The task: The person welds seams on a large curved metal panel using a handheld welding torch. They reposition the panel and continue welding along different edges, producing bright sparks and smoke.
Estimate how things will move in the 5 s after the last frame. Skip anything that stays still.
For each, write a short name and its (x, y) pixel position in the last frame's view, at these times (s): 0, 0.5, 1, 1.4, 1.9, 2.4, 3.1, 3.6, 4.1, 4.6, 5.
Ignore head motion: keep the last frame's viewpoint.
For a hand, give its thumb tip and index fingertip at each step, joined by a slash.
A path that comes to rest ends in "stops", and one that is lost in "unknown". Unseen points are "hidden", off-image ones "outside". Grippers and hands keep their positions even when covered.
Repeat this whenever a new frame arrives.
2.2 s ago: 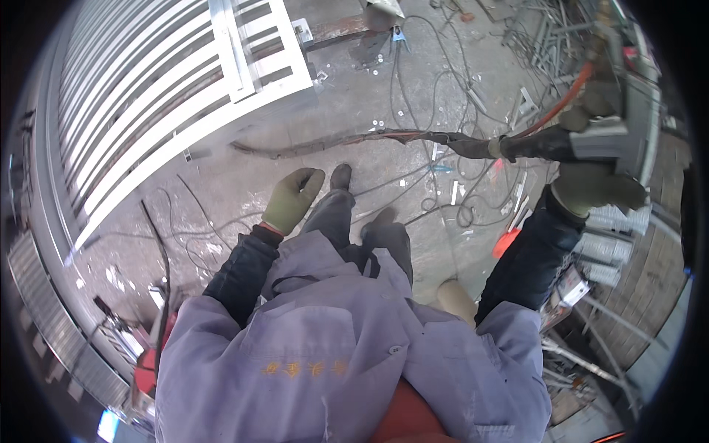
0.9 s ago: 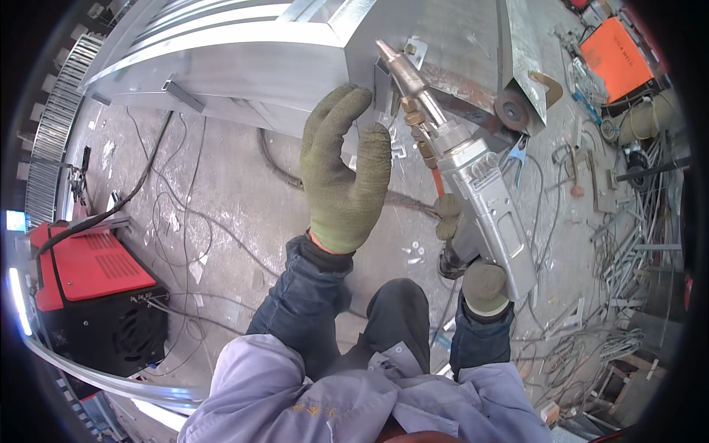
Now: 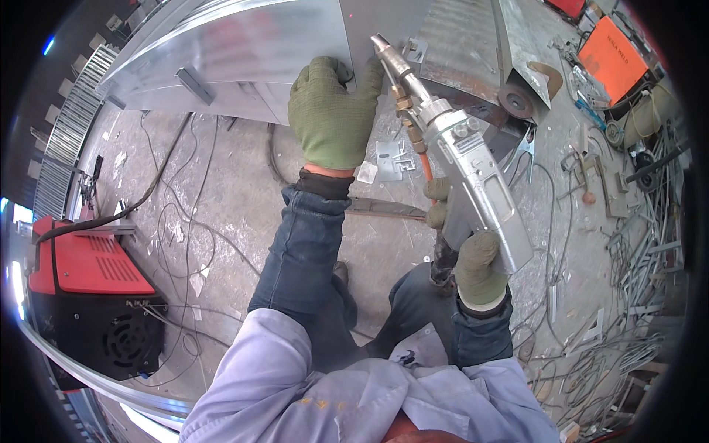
silver handheld laser welding torch: (465, 155) (442, 156) (437, 152) (436, 151) (437, 152) (434, 150) (535, 141) (454, 123) (456, 114) (449, 112) (449, 113)
right hand: (485, 245)/(453, 171) (463, 223)/(432, 178) (461, 210)/(431, 171) (461, 201)/(430, 169) (438, 209)/(429, 175) (452, 211)/(426, 174) (581, 244)/(484, 156) (477, 193)/(433, 143) (468, 184)/(439, 140) (477, 187)/(436, 139) (475, 187)/(433, 143)

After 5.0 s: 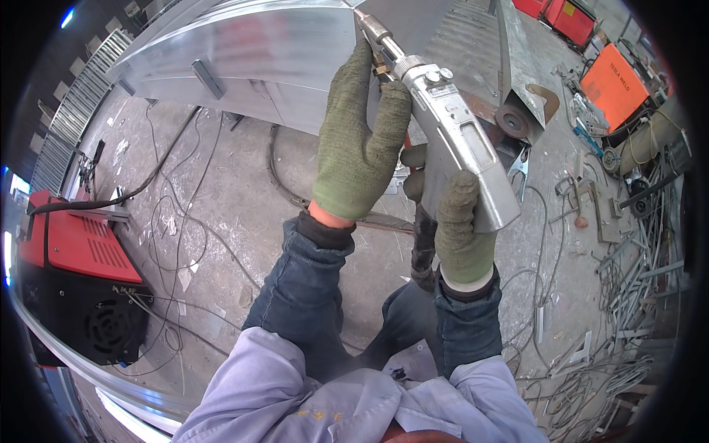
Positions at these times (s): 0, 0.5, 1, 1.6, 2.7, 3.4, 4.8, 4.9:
left hand: (404, 97)/(368, 44) (403, 96)/(368, 45) (396, 91)/(374, 42) (399, 97)/(367, 45) (405, 100)/(370, 46) (405, 100)/(368, 43) (384, 79)/(378, 54) (379, 75)/(384, 59)

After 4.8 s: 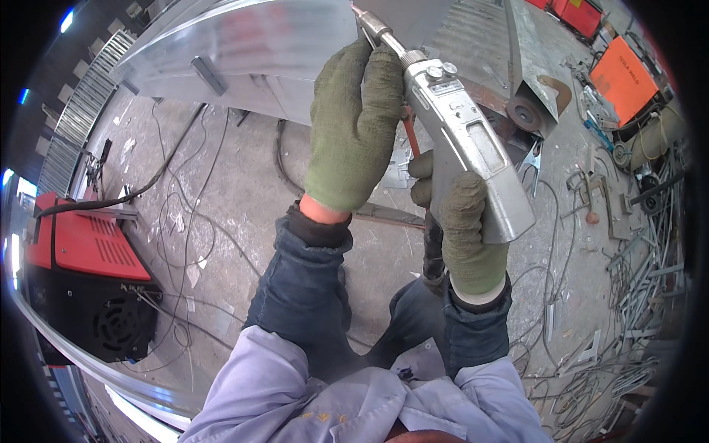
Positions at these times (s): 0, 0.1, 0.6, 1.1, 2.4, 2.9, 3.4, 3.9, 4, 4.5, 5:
left hand: (389, 69)/(382, 43) (383, 65)/(389, 48) (388, 79)/(395, 36) (383, 85)/(395, 35) (386, 83)/(393, 36) (383, 64)/(396, 48) (387, 74)/(398, 52) (393, 84)/(394, 56) (389, 78)/(393, 56) (382, 74)/(395, 54) (383, 95)/(393, 50)
right hand: (464, 182)/(434, 149) (461, 183)/(434, 148) (469, 184)/(439, 144) (462, 182)/(435, 143) (459, 182)/(434, 145) (457, 181)/(433, 150) (455, 185)/(432, 154) (454, 192)/(434, 158) (456, 192)/(431, 158) (461, 191)/(430, 157) (471, 186)/(424, 165)

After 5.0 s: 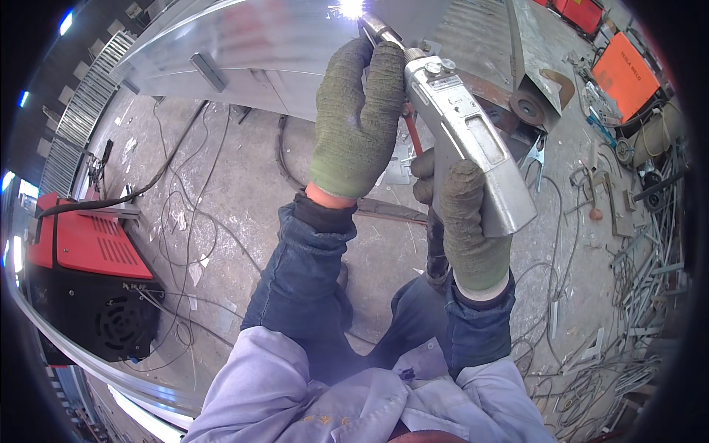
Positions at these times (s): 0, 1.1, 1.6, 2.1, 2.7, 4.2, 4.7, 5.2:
silver handheld laser welding torch: (450, 112) (450, 122) (451, 118) (451, 117) (449, 121) (444, 135) stops
left hand: (385, 86)/(395, 40) (399, 70)/(400, 61) (390, 86)/(396, 42) (382, 96)/(392, 42) (386, 93)/(396, 45) (388, 101)/(397, 73) (390, 107)/(397, 71) (389, 116)/(397, 73)
right hand: (477, 174)/(429, 156) (468, 177)/(430, 161) (466, 182)/(433, 156) (474, 174)/(430, 158) (469, 176)/(428, 171) (480, 178)/(437, 172) (459, 187)/(433, 174) (457, 190)/(432, 172)

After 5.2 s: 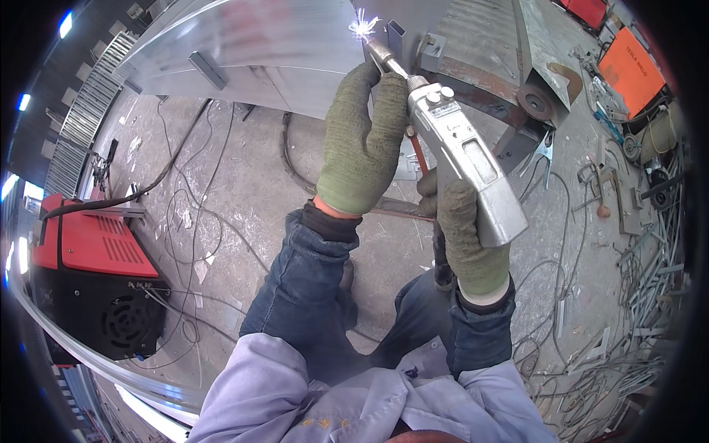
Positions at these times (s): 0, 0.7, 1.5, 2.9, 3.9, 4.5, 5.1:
silver handheld laser welding torch: (448, 134) (444, 139) (446, 145) (439, 155) (451, 133) (445, 128) (444, 126)
left hand: (391, 112)/(397, 66) (393, 117)/(394, 70) (399, 125)/(393, 81) (392, 118)/(391, 96) (401, 101)/(393, 67) (401, 100)/(388, 59) (387, 92)/(389, 63)
right hand: (462, 190)/(437, 170) (459, 190)/(436, 178) (471, 187)/(439, 183) (444, 194)/(432, 191) (447, 196)/(435, 156) (451, 184)/(430, 152) (438, 185)/(430, 157)

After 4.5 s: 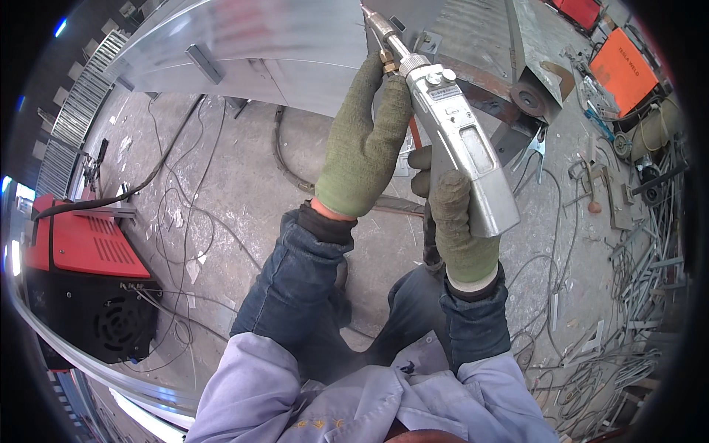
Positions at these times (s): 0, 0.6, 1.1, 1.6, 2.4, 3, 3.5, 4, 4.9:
silver handheld laser welding torch: (448, 119) (447, 117) (445, 120) (445, 122) (444, 128) (442, 133) (440, 140) (440, 137) (443, 132)
left hand: (408, 89)/(392, 52) (392, 83)/(392, 56) (400, 86)/(400, 60) (395, 89)/(402, 66) (409, 100)/(391, 65) (397, 100)/(400, 74) (403, 110)/(391, 80) (406, 108)/(392, 73) (399, 104)/(399, 74)
right hand: (456, 171)/(432, 142) (444, 171)/(432, 146) (444, 172)/(430, 150) (442, 175)/(431, 152) (444, 179)/(431, 155) (439, 180)/(430, 155) (436, 186)/(428, 161) (435, 189)/(429, 164) (441, 182)/(431, 162)

